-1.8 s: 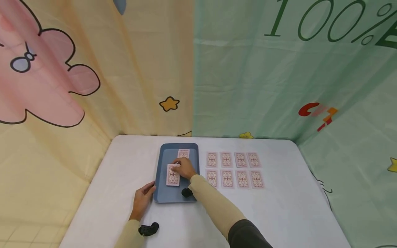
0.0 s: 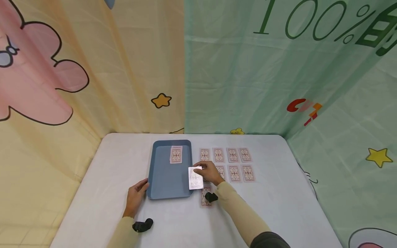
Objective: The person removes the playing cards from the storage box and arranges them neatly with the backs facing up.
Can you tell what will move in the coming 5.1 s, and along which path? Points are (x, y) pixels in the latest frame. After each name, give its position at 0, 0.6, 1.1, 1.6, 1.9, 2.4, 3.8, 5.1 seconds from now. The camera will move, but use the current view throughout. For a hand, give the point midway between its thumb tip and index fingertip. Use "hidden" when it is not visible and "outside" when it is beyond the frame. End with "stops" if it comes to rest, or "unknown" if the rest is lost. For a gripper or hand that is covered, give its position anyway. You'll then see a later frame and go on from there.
red-patterned playing card: (195, 178) (209, 185) (220, 189) (225, 194) (224, 196) (223, 196) (222, 196) hidden
right hand: (192, 170) (204, 176) (217, 180) (222, 186) (221, 187) (221, 188) (215, 179) (178, 156)

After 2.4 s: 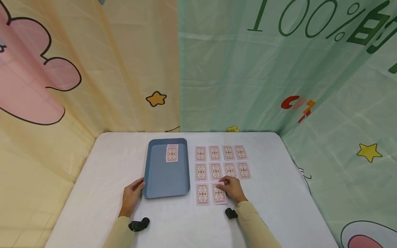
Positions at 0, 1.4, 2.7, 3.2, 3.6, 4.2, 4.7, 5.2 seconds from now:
right hand: (217, 185) (211, 177) (174, 155) (171, 150) (172, 149) (169, 150) (169, 153) (169, 157)

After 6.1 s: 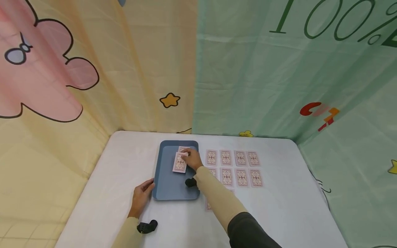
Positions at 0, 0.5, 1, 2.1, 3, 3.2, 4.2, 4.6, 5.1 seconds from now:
red-patterned playing card: (181, 163) (188, 167) (195, 171) (214, 180) (234, 189) (237, 191) (247, 202) stops
right hand: (180, 155) (186, 159) (193, 163) (212, 170) (233, 180) (237, 182) (245, 193) stops

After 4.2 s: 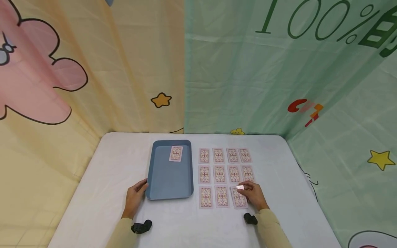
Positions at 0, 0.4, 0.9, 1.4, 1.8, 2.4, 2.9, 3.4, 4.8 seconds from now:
right hand: (237, 189) (237, 191) (238, 190) (235, 183) (220, 173) (200, 164) (183, 157) (174, 153) (175, 151)

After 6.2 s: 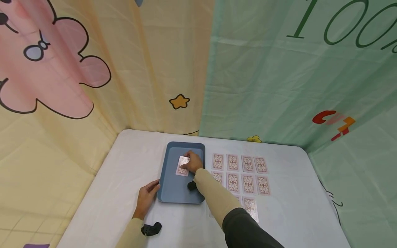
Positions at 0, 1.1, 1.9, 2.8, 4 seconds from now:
red-patterned playing card: (183, 166) (188, 170) (206, 175) (232, 183) (263, 199)
right hand: (181, 163) (185, 163) (203, 167) (228, 174) (261, 190)

